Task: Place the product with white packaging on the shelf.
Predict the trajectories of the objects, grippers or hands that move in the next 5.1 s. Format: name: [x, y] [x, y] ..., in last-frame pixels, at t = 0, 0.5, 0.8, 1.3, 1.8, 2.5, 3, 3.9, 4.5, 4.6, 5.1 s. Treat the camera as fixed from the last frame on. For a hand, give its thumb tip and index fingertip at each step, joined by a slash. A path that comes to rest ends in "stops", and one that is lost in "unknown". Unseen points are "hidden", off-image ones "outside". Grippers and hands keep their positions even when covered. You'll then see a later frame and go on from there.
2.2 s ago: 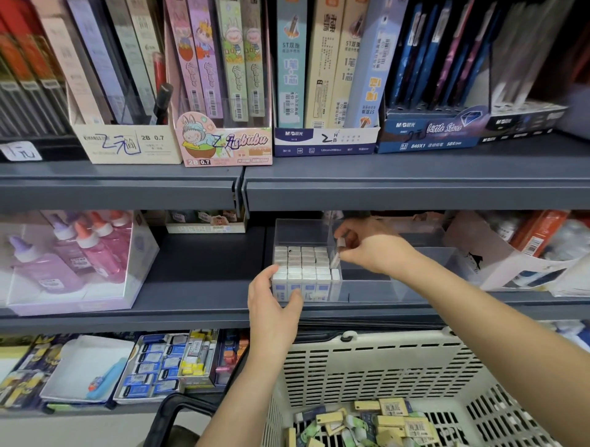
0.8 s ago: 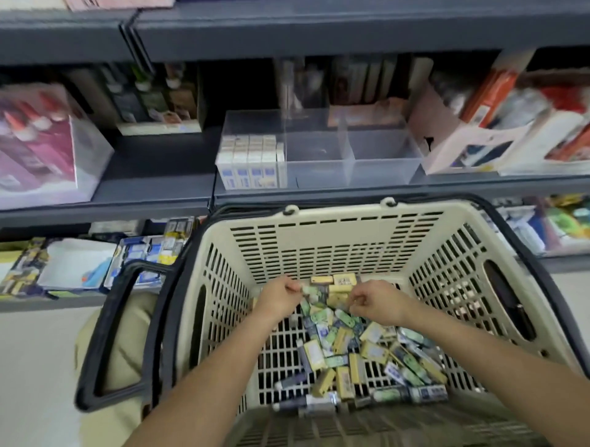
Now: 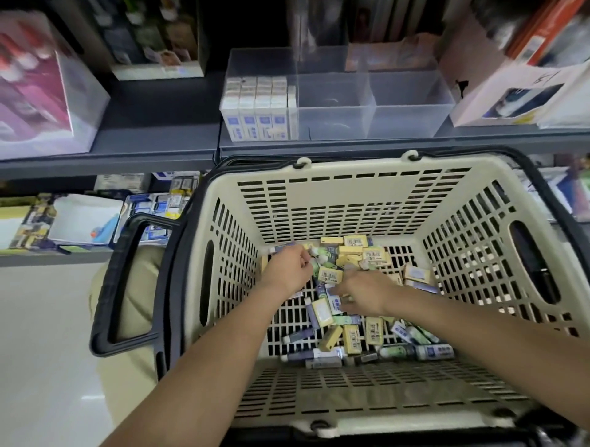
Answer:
white eraser with blue label: hidden [334, 299] [330, 294] [328, 287] [313, 300] [322, 294] [310, 292] [337, 286] [339, 293] stops
white eraser with blue label: [329, 353] [329, 353] [329, 353] [329, 353] [327, 352] [334, 288] [324, 288] [346, 285] [348, 294] stops
white eraser with blue label: [324, 363] [324, 363] [324, 363] [324, 363] [324, 363] [324, 363] [324, 363] [359, 280] [365, 292] stops
white eraser with blue label: [435, 351] [435, 351] [435, 351] [435, 351] [435, 351] [435, 351] [435, 351] [435, 351] [431, 354] [430, 354] [383, 297]
left hand: [309, 262]/[308, 261] [318, 294]/[318, 298] [333, 281]/[332, 294] [327, 294]/[327, 285] [332, 295]/[328, 293] [332, 257]/[346, 289] [326, 274]/[333, 289] [359, 270]/[357, 270] [368, 284]/[362, 277] [367, 285]/[362, 278] [371, 282]/[366, 276]
right hand: [336, 306]/[327, 290] [333, 305]/[331, 284] [333, 295]/[332, 296] [348, 348]/[350, 345] [342, 353]/[332, 345] [339, 259]/[338, 270] [331, 342]/[331, 343] [365, 288]/[372, 299] [439, 348]/[430, 342] [437, 349]/[428, 341] [378, 294]/[386, 291]

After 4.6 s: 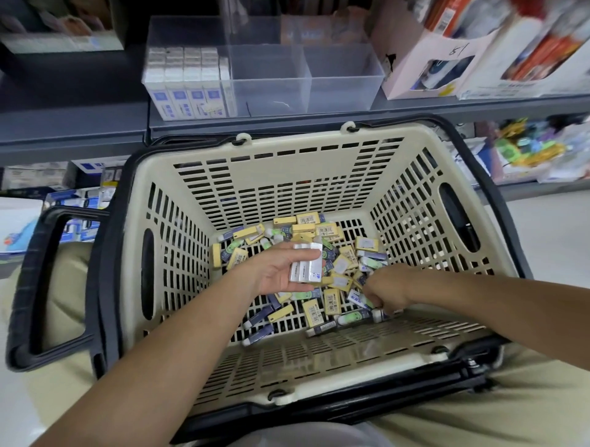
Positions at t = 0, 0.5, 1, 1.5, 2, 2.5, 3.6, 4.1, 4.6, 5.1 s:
white eraser with blue label: [295, 270] [298, 271] [298, 268] [290, 266] hidden hidden hidden hidden hidden [251, 177]
white eraser with blue label: [382, 314] [336, 267] [322, 267] [312, 263] [308, 253] [304, 250] [320, 251] [312, 255] [304, 249] [279, 185]
white eraser with blue label: [360, 299] hidden hidden hidden [324, 232] [294, 229] [296, 236] [292, 235] [283, 231] hidden
white eraser with blue label: hidden hidden hidden hidden hidden hidden [311, 229] [303, 232] [290, 233] [265, 169]
white eraser with blue label: hidden hidden hidden hidden hidden hidden hidden hidden [361, 255] [323, 195]
left hand: [320, 258]/[315, 253] [324, 255]/[319, 250] [327, 255]/[317, 248] [317, 249]/[310, 245] [309, 237]/[298, 234] [317, 235]/[313, 236] [325, 244]/[322, 241] [324, 246]/[303, 238] [317, 241]/[308, 235] [291, 177]/[280, 163]
right hand: [388, 308]/[380, 303] [331, 265]/[338, 261] [343, 271]/[345, 272] [349, 300]/[361, 287] [325, 248]/[336, 233] [317, 253]/[316, 246] [324, 237]/[319, 234] [381, 256]/[376, 254] [366, 253]/[362, 241] [316, 191]/[312, 177]

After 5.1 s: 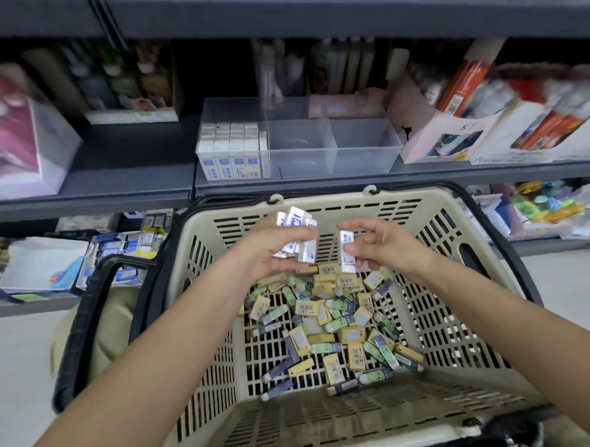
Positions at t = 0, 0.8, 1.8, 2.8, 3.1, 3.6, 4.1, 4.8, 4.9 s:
white eraser with blue label: [281, 232] [224, 161] hidden hidden hidden hidden hidden hidden hidden
white eraser with blue label: [308, 242] [262, 166] [236, 164] hidden hidden hidden hidden hidden hidden
white eraser with blue label: [294, 226] [237, 159] [213, 152] [211, 128] [225, 98] [211, 125] hidden hidden hidden
white eraser with blue label: [347, 251] [280, 145] [264, 124] hidden hidden hidden hidden hidden hidden
left hand: [318, 234]/[308, 220] [263, 154]/[259, 148] [235, 152]/[220, 138] [201, 112]/[215, 120] [172, 114]/[171, 115] [181, 130]/[178, 128] [184, 127]/[179, 125] [175, 137]/[165, 131] [174, 138]/[164, 133]
right hand: [341, 247]/[336, 233] [289, 153]/[279, 138] [260, 105]/[269, 113] [201, 144]/[202, 121] [223, 87]/[229, 94] [208, 118]/[210, 126] [185, 110]/[181, 106] unknown

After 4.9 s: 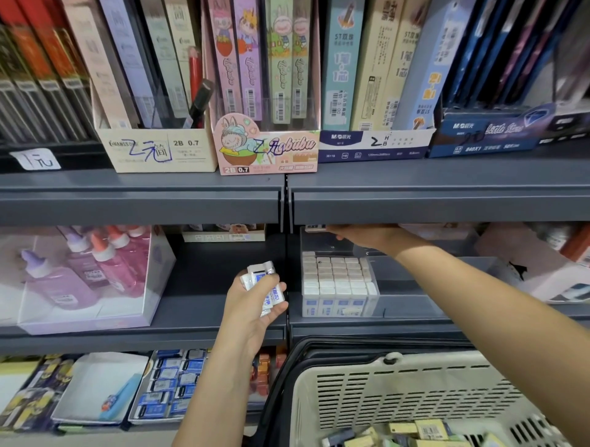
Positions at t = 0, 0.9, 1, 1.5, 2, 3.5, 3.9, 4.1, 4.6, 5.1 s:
white eraser with blue label: hidden hidden hidden hidden hidden [257, 276] [260, 279] [270, 276] [268, 283] [271, 272]
white eraser with blue label: hidden hidden hidden hidden hidden [275, 277] [280, 273] [293, 273] [311, 235] [308, 237]
left hand: [278, 275]/[268, 269] [292, 275]/[283, 267] [296, 275]/[287, 265] [288, 268]/[276, 273] [278, 274]/[279, 270] [273, 271]/[277, 267] [278, 274]/[283, 264] [294, 274]/[291, 263] [271, 266]/[278, 261] [274, 270]/[274, 260]
right hand: [328, 226]/[330, 233] [290, 251]/[289, 253] [291, 262]/[288, 259] [325, 218]/[322, 226] [314, 236]/[305, 236] [311, 230]/[307, 235] [291, 237]/[289, 242] [283, 255]/[289, 253] [322, 221]/[316, 225] [314, 224]/[308, 231]

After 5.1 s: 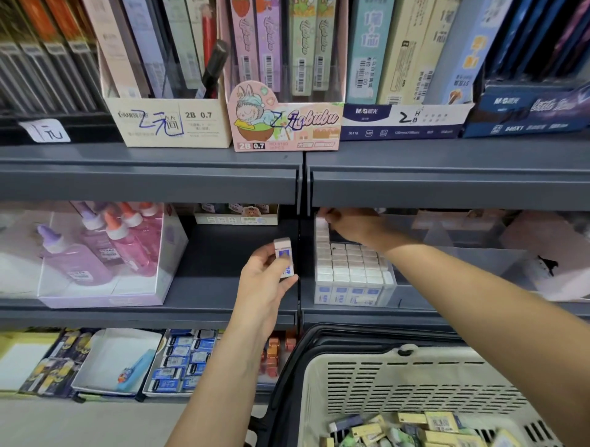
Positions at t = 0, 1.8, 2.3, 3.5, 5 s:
white eraser with blue label: [284, 257] [324, 214] [320, 217] hidden hidden
left hand: [287, 255]/[287, 244] [345, 281]/[317, 254] [346, 282]/[316, 254] [479, 434]/[456, 402] outside
right hand: [329, 209]/[322, 216] [332, 199]/[344, 214] [330, 213]/[325, 214] outside/[481, 441] outside

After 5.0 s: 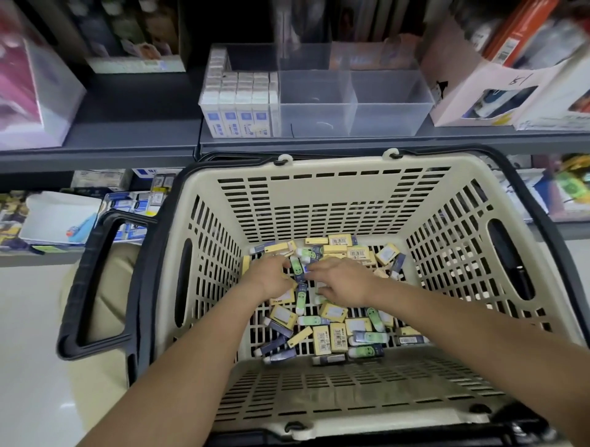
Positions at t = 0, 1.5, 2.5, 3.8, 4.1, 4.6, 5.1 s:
white eraser with blue label: hidden [294, 247] [235, 208] [314, 249] [331, 260] [312, 242] [280, 190]
white eraser with blue label: hidden hidden hidden [362, 344] [356, 340] [335, 261] [312, 192]
left hand: [288, 277]/[287, 263] [303, 246]/[302, 247] [246, 207]/[253, 199] [323, 257]/[330, 250] [341, 269]/[345, 263] [319, 247]/[320, 243] [302, 205]/[296, 193]
right hand: [316, 288]/[303, 271] [364, 286]/[370, 277] [307, 289]/[292, 265] [357, 337]/[338, 309] [355, 347]/[350, 327] [330, 264]/[330, 258] [324, 192]/[315, 186]

